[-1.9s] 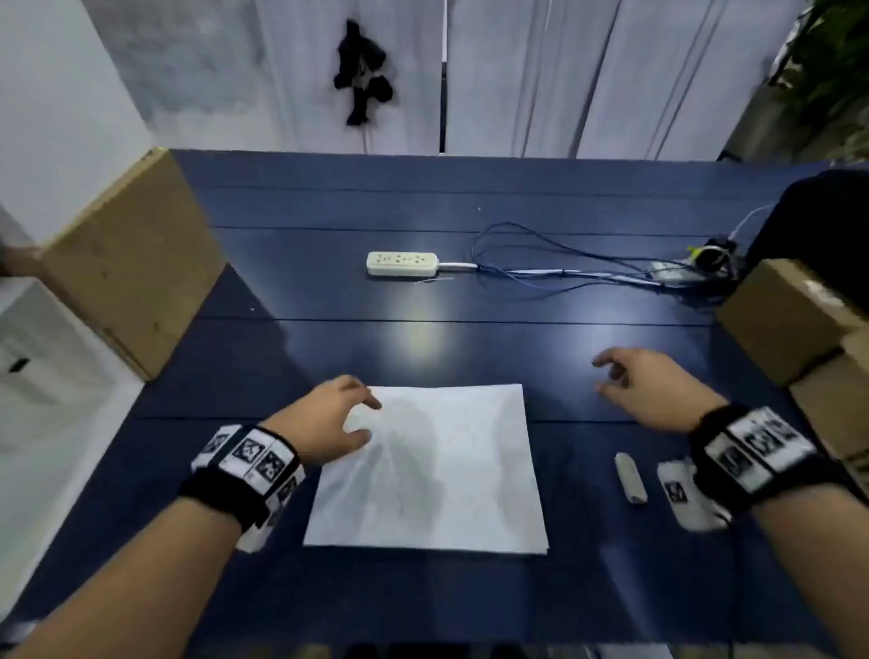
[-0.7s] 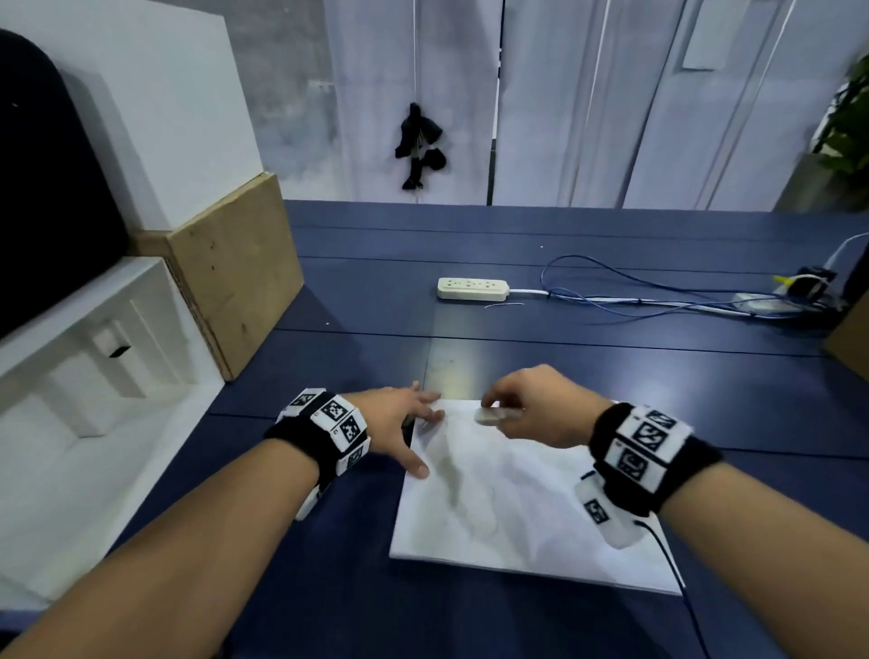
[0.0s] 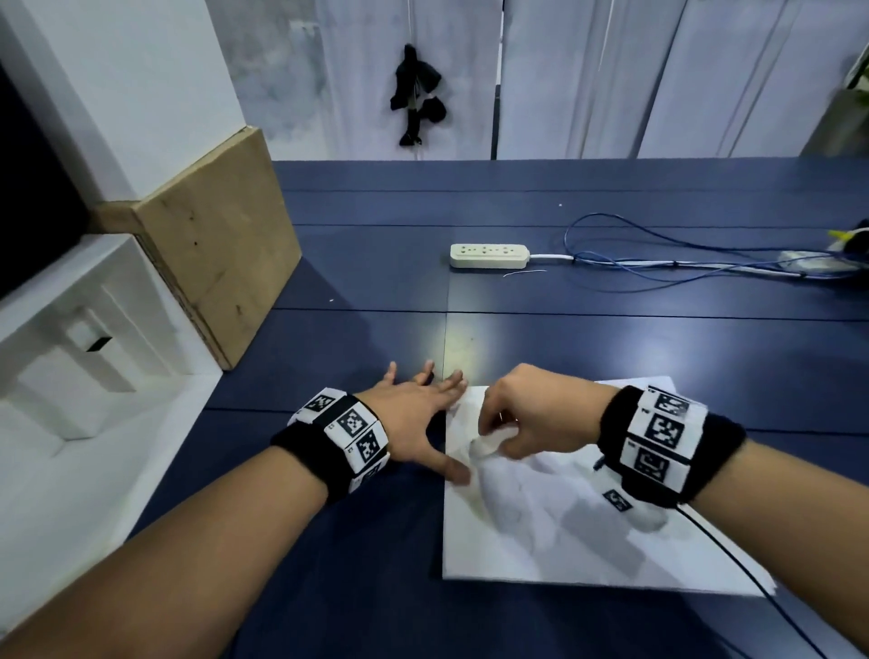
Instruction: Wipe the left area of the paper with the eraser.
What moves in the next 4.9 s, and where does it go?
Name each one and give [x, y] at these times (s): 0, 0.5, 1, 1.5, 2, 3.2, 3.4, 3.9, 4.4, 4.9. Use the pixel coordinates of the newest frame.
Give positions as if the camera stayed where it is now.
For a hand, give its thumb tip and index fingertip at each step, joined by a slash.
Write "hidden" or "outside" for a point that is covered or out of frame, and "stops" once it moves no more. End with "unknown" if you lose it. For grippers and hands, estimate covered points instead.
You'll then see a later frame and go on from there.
white oblong eraser: [494, 440] [477, 409] [483, 397] [481, 423] [490, 450] [492, 415] [490, 426] [487, 393] stops
right hand: [502, 450]/[487, 438] [486, 418]/[474, 408] [484, 407]/[478, 395] [491, 431]/[477, 415] [502, 458]/[483, 441] [501, 425]/[485, 409] [498, 435]/[482, 419] [492, 404]/[479, 390] [499, 401]/[496, 392] [499, 404]/[491, 392]

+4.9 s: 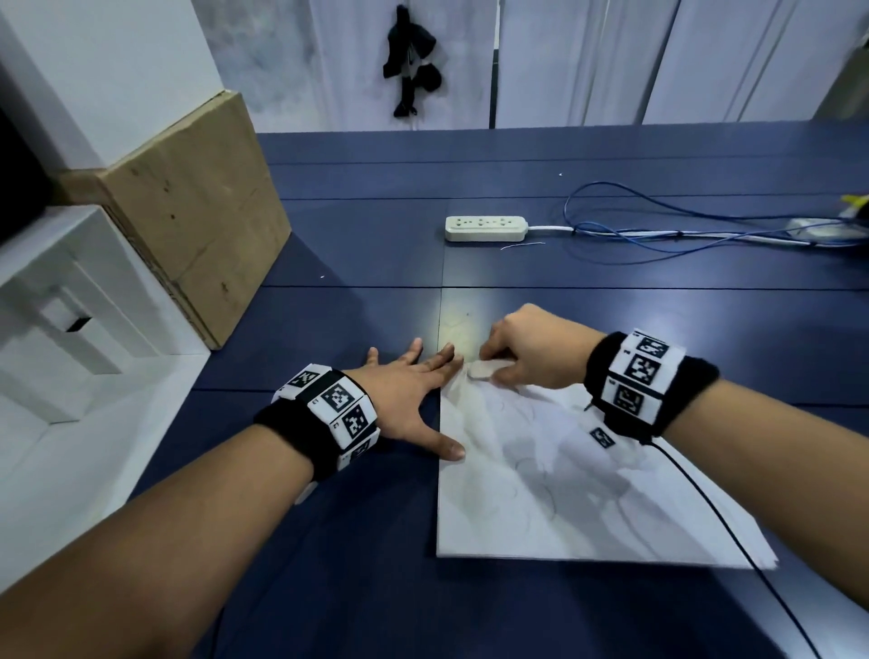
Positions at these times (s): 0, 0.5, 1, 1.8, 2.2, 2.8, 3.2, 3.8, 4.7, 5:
white oblong eraser: [489, 368] [494, 381] [504, 406] [493, 358] [493, 359] [502, 393] [500, 365] [511, 422] [513, 422] [501, 360]
right hand: [495, 380]/[486, 369] [500, 393]/[489, 381] [515, 417]/[499, 407] [500, 367]/[492, 359] [499, 372]/[494, 363] [511, 402]/[494, 392] [506, 374]/[496, 366] [510, 431]/[505, 427] [521, 433]/[503, 425] [509, 371]/[505, 366]

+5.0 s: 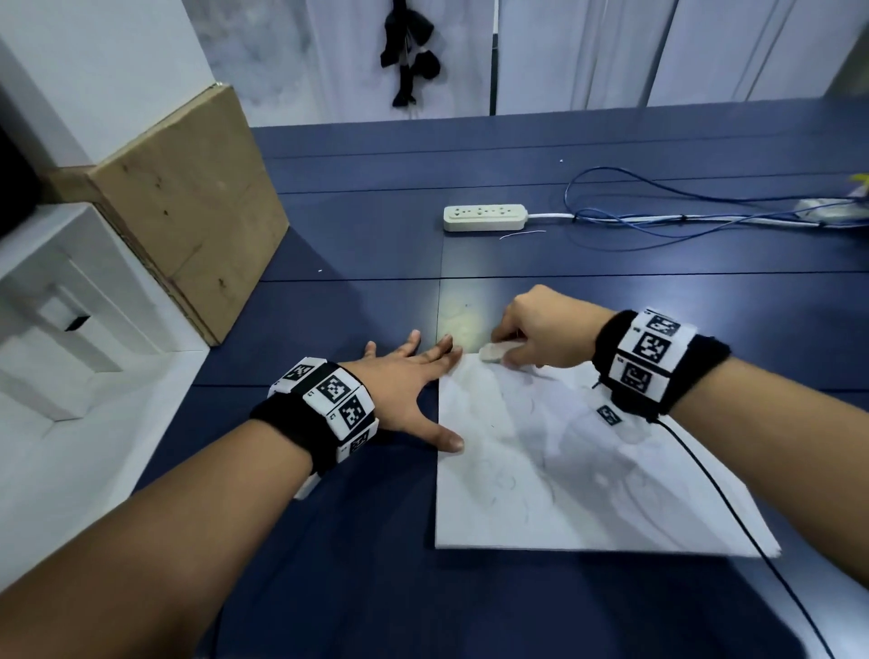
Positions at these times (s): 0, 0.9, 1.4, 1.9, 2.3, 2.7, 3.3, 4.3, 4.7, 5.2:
white oblong eraser: [500, 351] [500, 348] [503, 347] [509, 367] [508, 350] [506, 350] [520, 395] [530, 413] [520, 405] [525, 412]
right hand: [508, 361]/[504, 356] [508, 357]/[502, 354] [511, 356]/[506, 352] [513, 377]/[510, 373] [515, 359]/[512, 358] [514, 358]/[511, 358] [520, 402]/[525, 401] [530, 425]/[533, 426] [529, 413]/[517, 411] [537, 421]/[530, 422]

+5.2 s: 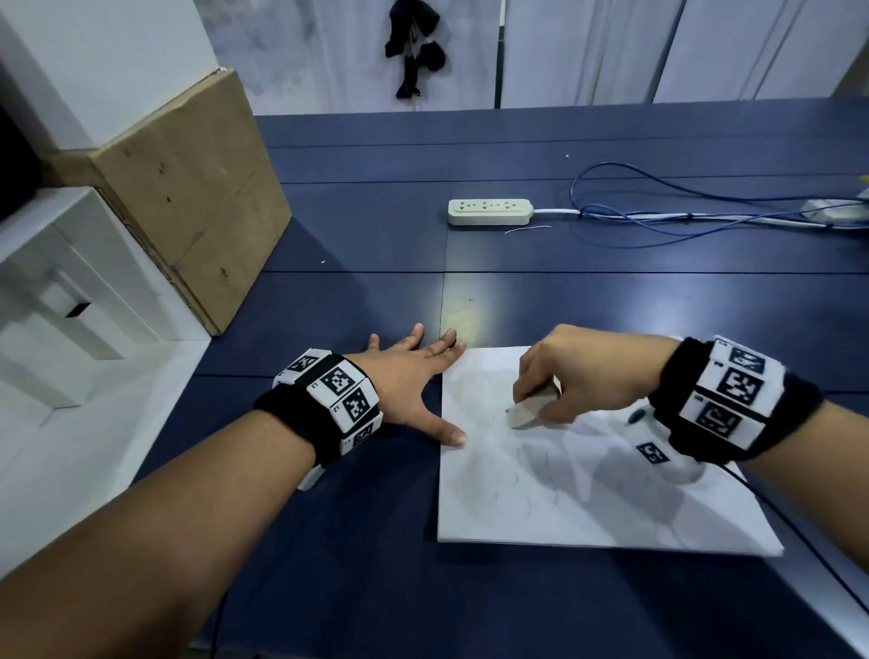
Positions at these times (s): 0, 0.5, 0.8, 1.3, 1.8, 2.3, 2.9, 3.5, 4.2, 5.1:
white oblong eraser: [530, 408] [535, 412] [523, 360] [531, 391] [541, 412] [545, 412] [528, 360] [533, 352] [535, 368] [536, 353]
right hand: [541, 417]/[533, 418] [545, 425]/[529, 421] [532, 370]/[525, 367] [538, 401]/[527, 394] [547, 418]/[541, 418] [544, 424]/[546, 420] [538, 371]/[535, 371] [539, 364]/[534, 364] [532, 382]/[539, 380] [542, 364]/[541, 365]

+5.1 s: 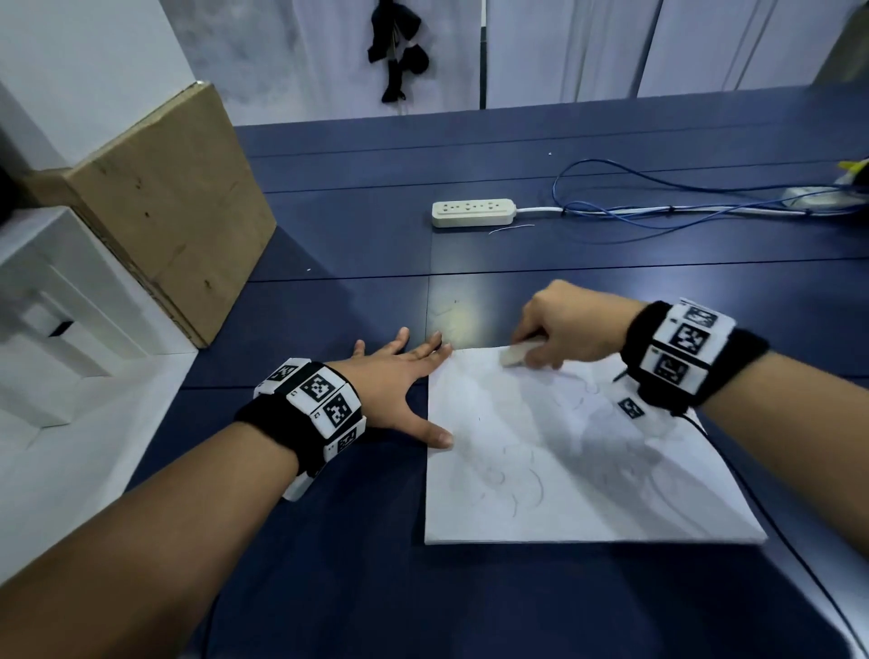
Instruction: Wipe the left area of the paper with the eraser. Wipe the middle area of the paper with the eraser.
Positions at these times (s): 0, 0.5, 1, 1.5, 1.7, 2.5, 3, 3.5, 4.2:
white oblong eraser: [520, 352] [525, 339] [528, 343] [535, 374] [536, 378] [547, 405] [533, 371] [531, 349] [547, 402]
right hand: [526, 362]/[526, 363] [534, 347]/[531, 350] [535, 352]/[532, 354] [542, 382]/[542, 383] [537, 388]/[542, 389] [554, 414]/[549, 414] [541, 382]/[535, 380] [539, 357]/[530, 360] [555, 413]/[559, 414]

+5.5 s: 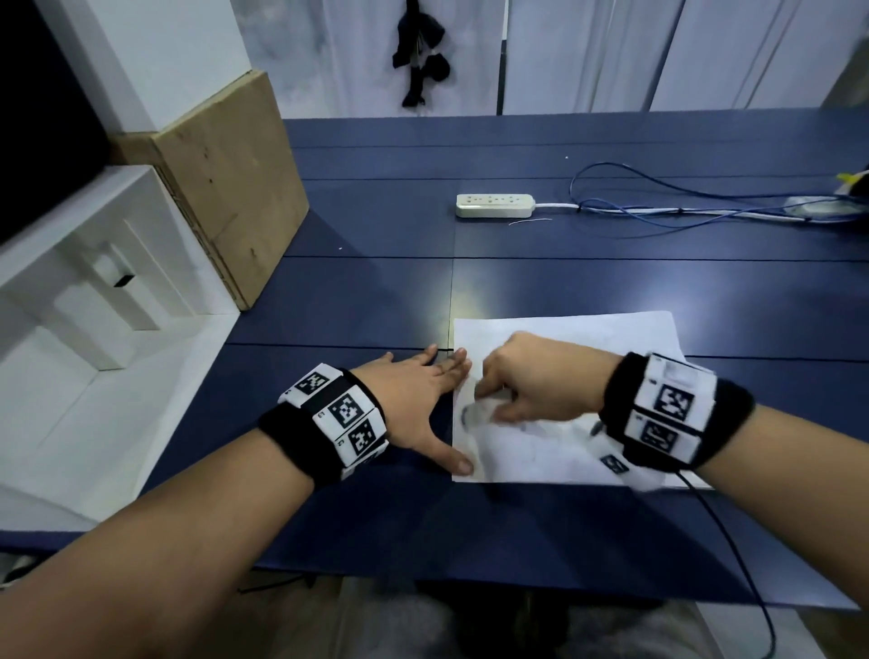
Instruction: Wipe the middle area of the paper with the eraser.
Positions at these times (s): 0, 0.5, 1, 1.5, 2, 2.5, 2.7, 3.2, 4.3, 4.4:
white oblong eraser: [486, 409] [492, 385] [492, 380] [500, 389] [500, 425] [507, 459] [501, 379] [508, 372] [516, 456] [509, 417]
right hand: [501, 419]/[489, 411] [499, 393]/[510, 389] [502, 389]/[513, 385] [508, 393]/[521, 389] [517, 428]/[525, 421] [527, 461]/[521, 451] [511, 387]/[530, 382] [517, 376]/[540, 375] [527, 463]/[523, 456] [514, 425]/[517, 421]

